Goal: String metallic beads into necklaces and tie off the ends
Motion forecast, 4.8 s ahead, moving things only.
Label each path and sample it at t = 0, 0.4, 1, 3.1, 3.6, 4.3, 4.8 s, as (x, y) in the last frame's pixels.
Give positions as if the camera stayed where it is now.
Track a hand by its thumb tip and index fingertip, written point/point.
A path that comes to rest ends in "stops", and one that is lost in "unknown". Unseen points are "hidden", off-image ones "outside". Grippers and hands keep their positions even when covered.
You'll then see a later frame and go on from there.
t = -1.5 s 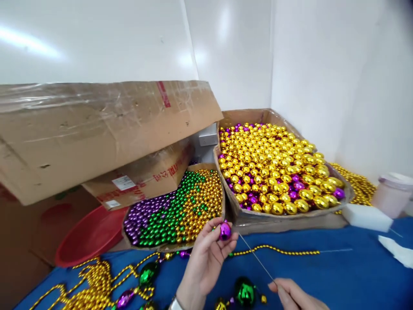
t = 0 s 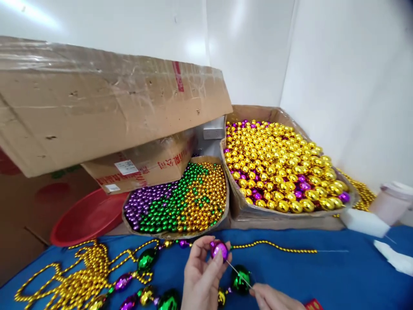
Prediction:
gold, green and purple bead necklace: (181, 271) (181, 271) (181, 271) (181, 271) (181, 271) (181, 271) (196, 277)
large purple bead: (221, 252) hidden hidden hidden hidden (264, 258) hidden
small green bead: hidden hidden hidden (211, 239) (215, 237) (245, 243) hidden
long beading needle: hidden hidden hidden hidden hidden (257, 252) (281, 281)
left hand: (226, 251)/(214, 240) (202, 213)/(203, 209) (206, 204)/(204, 200) (212, 239)/(212, 234) (217, 239)/(217, 234) (251, 247)/(249, 240) (280, 278)/(284, 286)

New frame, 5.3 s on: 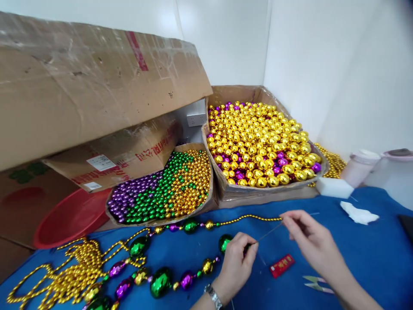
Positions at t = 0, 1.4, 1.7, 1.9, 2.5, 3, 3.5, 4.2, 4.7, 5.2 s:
gold, green and purple bead necklace: (171, 257) (217, 257) (224, 251) (231, 250) (235, 244) (222, 252) (206, 248) (198, 254) (179, 276) (139, 302)
long beading needle: (272, 230) hidden (354, 256) (353, 258) hidden hidden hidden hidden hidden (369, 266)
left hand: (256, 245)/(260, 254) (246, 205)/(249, 210) (256, 200)/(254, 206) (257, 200)/(255, 204) (256, 200)/(255, 206) (251, 202)/(248, 208) (262, 220)/(260, 228) (251, 220)/(248, 229) (255, 207)/(253, 215) (239, 222)/(237, 228)

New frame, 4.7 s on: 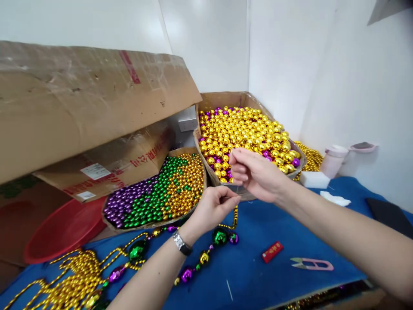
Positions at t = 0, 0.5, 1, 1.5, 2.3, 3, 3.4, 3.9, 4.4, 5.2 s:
gold, green and purple bead necklace: (177, 258) (145, 273) (175, 251) (172, 258) (164, 254) (171, 258) (170, 256) (169, 257) (161, 263) (160, 267)
large purple bead: (234, 239) (230, 241) (228, 243) (225, 245) (219, 248) (214, 250) (214, 248) (214, 246) (217, 240) (221, 231)
left hand: (240, 197)/(239, 204) (228, 212)/(228, 218) (263, 247)/(266, 255) (234, 218)/(231, 229) (224, 230)/(232, 227) (224, 226)/(224, 226) (223, 234)/(233, 232) (215, 232)/(220, 232) (196, 232)/(199, 239) (202, 235)/(207, 244)
right hand: (232, 153)/(235, 165) (261, 15)/(284, 27) (115, 183)/(120, 192) (231, 207)/(227, 205) (229, 217)/(225, 229) (231, 257)/(232, 263) (226, 239)/(217, 242) (228, 231)/(229, 239) (226, 244)/(231, 251) (231, 219)/(234, 226)

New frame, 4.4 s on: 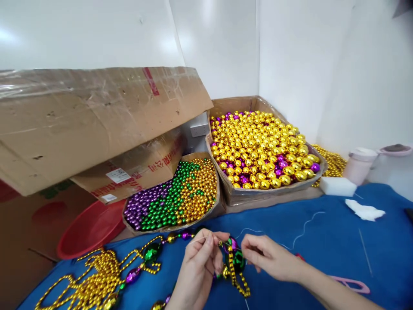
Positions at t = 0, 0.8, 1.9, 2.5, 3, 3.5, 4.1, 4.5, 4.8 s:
gold, green and purple bead necklace: (181, 267) (181, 270) (183, 261) (186, 268) (202, 279) outside (219, 261) (217, 267) (224, 268)
large purple bead: (233, 247) (237, 238) (237, 246) (233, 243) (221, 208) (175, 198) (213, 225) (223, 225) (234, 231)
small green bead: hidden hidden hidden hidden (225, 194) (173, 177) (213, 206) (224, 213) (232, 219)
left hand: (214, 237)/(217, 245) (220, 241)/(226, 251) (222, 222)/(227, 231) (221, 219)/(227, 227) (217, 175)/(218, 185) (152, 123)/(142, 140) (206, 203)/(207, 217) (215, 199)/(217, 214) (215, 197)/(217, 207)
right hand: (245, 252)/(249, 260) (249, 226)/(252, 234) (252, 217)/(246, 220) (250, 228)/(242, 223) (237, 190)/(245, 194) unknown

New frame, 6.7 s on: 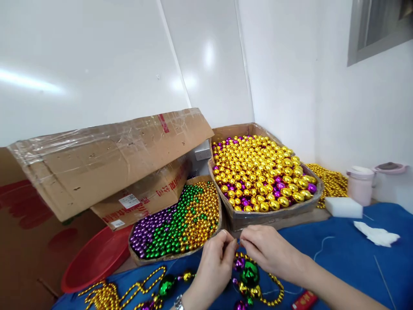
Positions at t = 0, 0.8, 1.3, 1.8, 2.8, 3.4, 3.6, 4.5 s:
gold, green and purple bead necklace: (229, 286) (219, 290) (205, 285) (194, 297) outside (192, 299) (190, 300) (188, 308)
large purple bead: (239, 263) (238, 269) (236, 285) (226, 262) (238, 275) (239, 282) (239, 286) (237, 292)
small green bead: hidden (233, 263) (228, 279) (231, 282) (235, 286) (233, 290) (233, 289) (230, 294)
left hand: (237, 240)/(235, 256) (230, 241)/(230, 252) (231, 252)/(225, 265) (223, 268)/(226, 280) (224, 268)/(230, 282) (227, 272)/(225, 275) (224, 275)/(222, 280) (218, 279)/(218, 287)
right hand: (245, 241)/(248, 253) (250, 263)/(241, 244) (243, 267)/(236, 264) (243, 290)/(237, 294) (240, 263)/(241, 272) (230, 265)/(230, 275) (227, 262)/(229, 271) (224, 268)/(225, 267)

